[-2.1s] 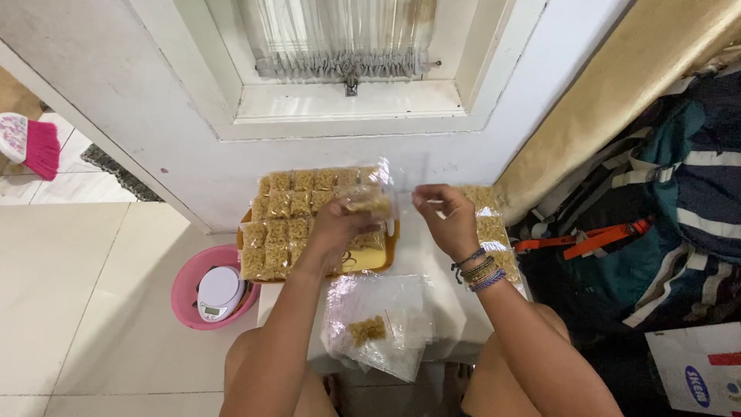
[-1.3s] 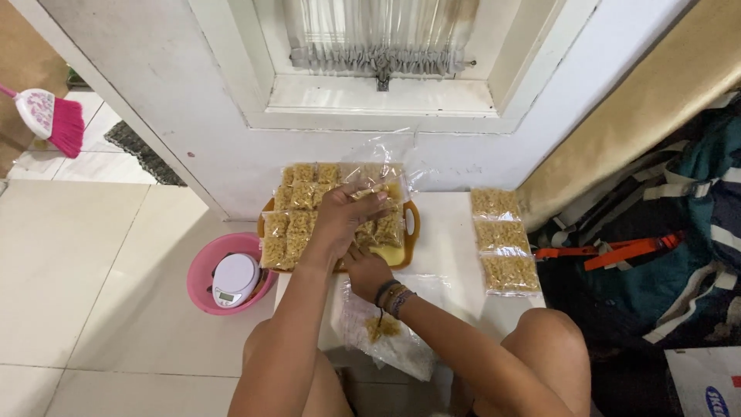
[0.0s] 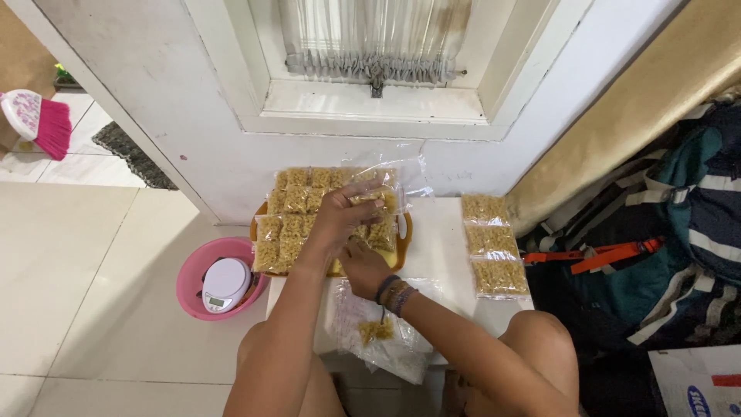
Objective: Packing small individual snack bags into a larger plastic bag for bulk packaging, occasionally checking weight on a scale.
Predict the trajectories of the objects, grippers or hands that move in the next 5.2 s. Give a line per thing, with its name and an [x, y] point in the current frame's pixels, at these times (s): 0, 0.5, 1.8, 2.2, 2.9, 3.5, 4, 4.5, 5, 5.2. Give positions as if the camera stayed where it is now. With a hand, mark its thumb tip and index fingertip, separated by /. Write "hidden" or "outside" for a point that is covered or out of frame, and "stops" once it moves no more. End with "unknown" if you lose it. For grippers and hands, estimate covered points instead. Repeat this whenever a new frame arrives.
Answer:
larger clear zip bag: [370, 199] [372, 199] [387, 216] [389, 215] [390, 216] [389, 217] [391, 217] [392, 219] [398, 222] [402, 224]
small yellow snack packet: [355, 247] [413, 245] [451, 208] [452, 202] [459, 209] [462, 213] [463, 215] [444, 210] [433, 210] [427, 210]
left hand: [382, 205]/[377, 186] [384, 203]/[377, 183] [394, 229]/[389, 201] [393, 229]/[392, 208] [390, 219]/[393, 197] [390, 219]/[394, 199] [392, 218]/[395, 199] [393, 218]/[394, 207] [406, 207]/[390, 228] [408, 207]/[394, 231]
right hand: [354, 273]/[346, 254] [413, 253]/[412, 241] [443, 206]/[448, 202] [439, 214]/[450, 192] [450, 201]/[457, 205] [471, 188]/[463, 202] [457, 200]/[458, 204] [452, 217]/[454, 203] [456, 214]/[449, 196] [450, 214]/[443, 197]

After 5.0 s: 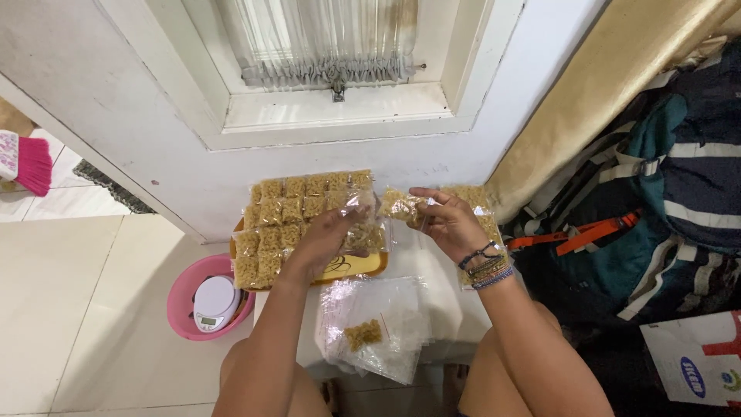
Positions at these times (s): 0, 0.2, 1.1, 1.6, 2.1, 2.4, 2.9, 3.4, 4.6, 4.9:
larger clear zip bag: [360, 224] [366, 225] [374, 223] [376, 226] [372, 225] [365, 223] [322, 193] [303, 194] [337, 199] [342, 207]
small yellow snack packet: [401, 206] [395, 207] [371, 215] [371, 214] [366, 213] [361, 210] hidden hidden hidden hidden
left hand: [367, 207]/[353, 230] [369, 207]/[359, 232] [379, 234]/[382, 222] [369, 207]/[367, 236] [382, 211]/[365, 230] [376, 226]/[374, 221] [323, 193]/[311, 204] [294, 176]/[278, 203] [330, 189]/[312, 210] [336, 196]/[319, 215]
right hand: [423, 208]/[416, 191] [418, 209]/[411, 192] [427, 193]/[391, 200] [406, 218]/[397, 212] [403, 224]/[394, 212] [402, 225]/[393, 210] [371, 237]/[365, 227] [307, 278]/[306, 269] [418, 213]/[420, 183] [416, 207]/[422, 196]

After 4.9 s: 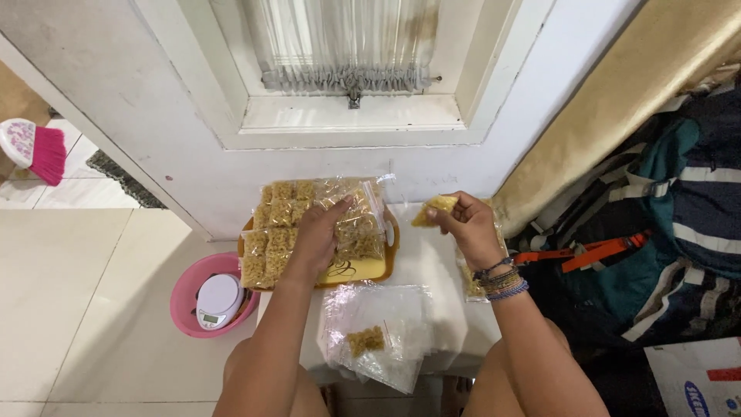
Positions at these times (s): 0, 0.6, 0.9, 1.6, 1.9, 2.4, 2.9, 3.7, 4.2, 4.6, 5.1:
larger clear zip bag: [355, 211] [367, 225] [367, 228] [368, 226] [370, 228] [371, 229] [370, 229] [376, 235] [381, 237] stops
small yellow snack packet: [437, 210] [438, 218] [434, 220] [429, 219] [426, 221] [427, 220] [422, 217] [409, 219] [395, 219] [385, 219] [382, 219]
left hand: [350, 199]/[332, 218] [370, 211]/[350, 226] [371, 210]/[355, 223] [372, 209]/[353, 226] [371, 214]/[350, 229] [379, 206]/[368, 219] [362, 215]/[358, 224] [381, 205]/[371, 222] [378, 214]/[378, 223] [380, 231]/[379, 225] [382, 230]/[380, 221]
right hand: [429, 214]/[435, 204] [430, 205]/[437, 207] [422, 214]/[437, 206] [427, 216]/[427, 210] [430, 215]/[432, 205] [431, 218]/[432, 205] [436, 215]/[430, 201] [424, 226]/[415, 201] [422, 224]/[415, 209] [433, 212]/[406, 208] [428, 217]/[401, 210]

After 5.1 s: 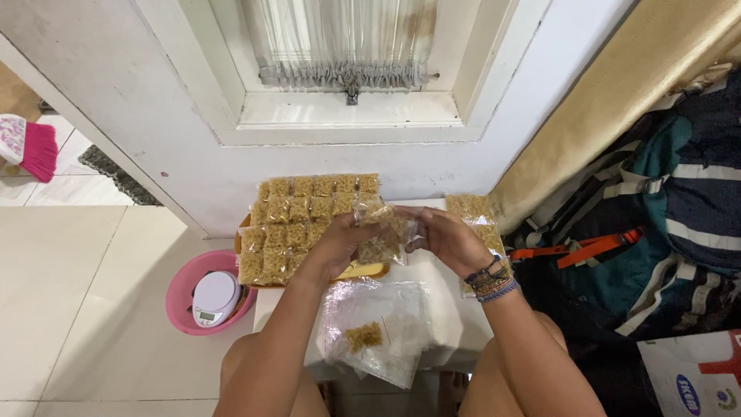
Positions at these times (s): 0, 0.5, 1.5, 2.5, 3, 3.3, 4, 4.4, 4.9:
right hand: [427, 213]/[399, 207] [421, 225]/[405, 213] [421, 229]/[405, 218] [427, 227]/[405, 215] [429, 215]/[414, 205] [418, 221]/[417, 218] [411, 224]/[413, 223] [420, 222]/[419, 214] [409, 233]/[410, 215]

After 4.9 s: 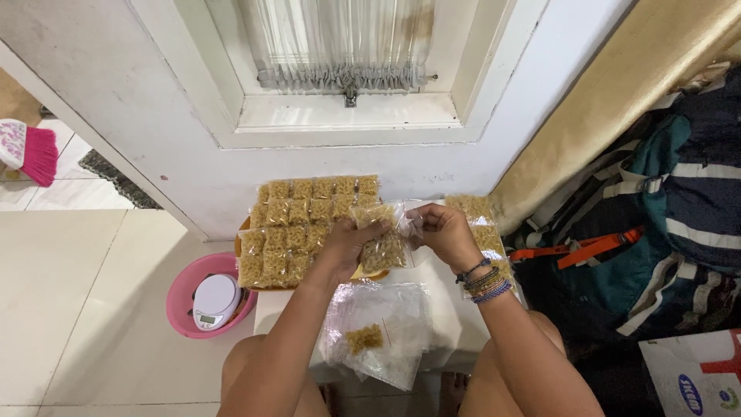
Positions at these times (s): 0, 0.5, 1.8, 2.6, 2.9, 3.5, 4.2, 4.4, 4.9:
larger clear zip bag: [381, 237] [380, 237] [379, 234] [375, 229] [372, 222] [381, 223] [386, 225] [389, 225] [395, 227]
small yellow snack packet: [373, 215] [372, 215] [370, 212] [363, 210] [357, 205] hidden hidden hidden hidden
left hand: [388, 225]/[382, 226] [385, 227]/[380, 226] [386, 228]/[378, 227] [380, 220]/[373, 220] [377, 213]/[370, 213] [380, 210]/[381, 214] [394, 235]/[385, 219] [407, 239]/[394, 217] [403, 231]/[397, 218]
right hand: [408, 233]/[409, 215] [412, 228]/[408, 217] [412, 229]/[409, 220] [422, 204]/[412, 212] [408, 208]/[430, 197] [409, 215]/[403, 209] [414, 212]/[410, 206] [417, 212]/[413, 207] [422, 212]/[419, 207]

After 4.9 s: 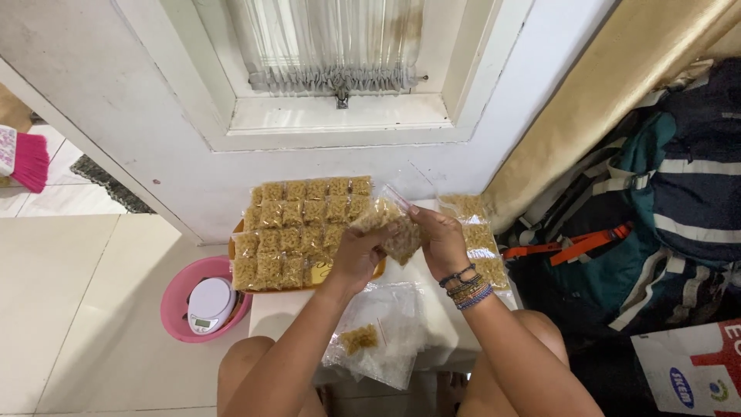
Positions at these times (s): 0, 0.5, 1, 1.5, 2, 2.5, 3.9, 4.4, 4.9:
left hand: [396, 232]/[390, 220] [387, 228]/[382, 211] [382, 219]/[379, 217] [371, 216]/[368, 216] [372, 210]/[367, 212] [368, 216]/[364, 210] [368, 219]/[364, 214] [368, 230]/[365, 217] [398, 251]/[402, 255]
right hand: [415, 213]/[412, 208] [408, 223]/[404, 217] [398, 220]/[394, 213] [414, 214]/[409, 209] [418, 215]/[410, 205] [425, 216]/[417, 207] [436, 218]/[428, 222] [421, 214]/[415, 229] [407, 215]/[404, 232]

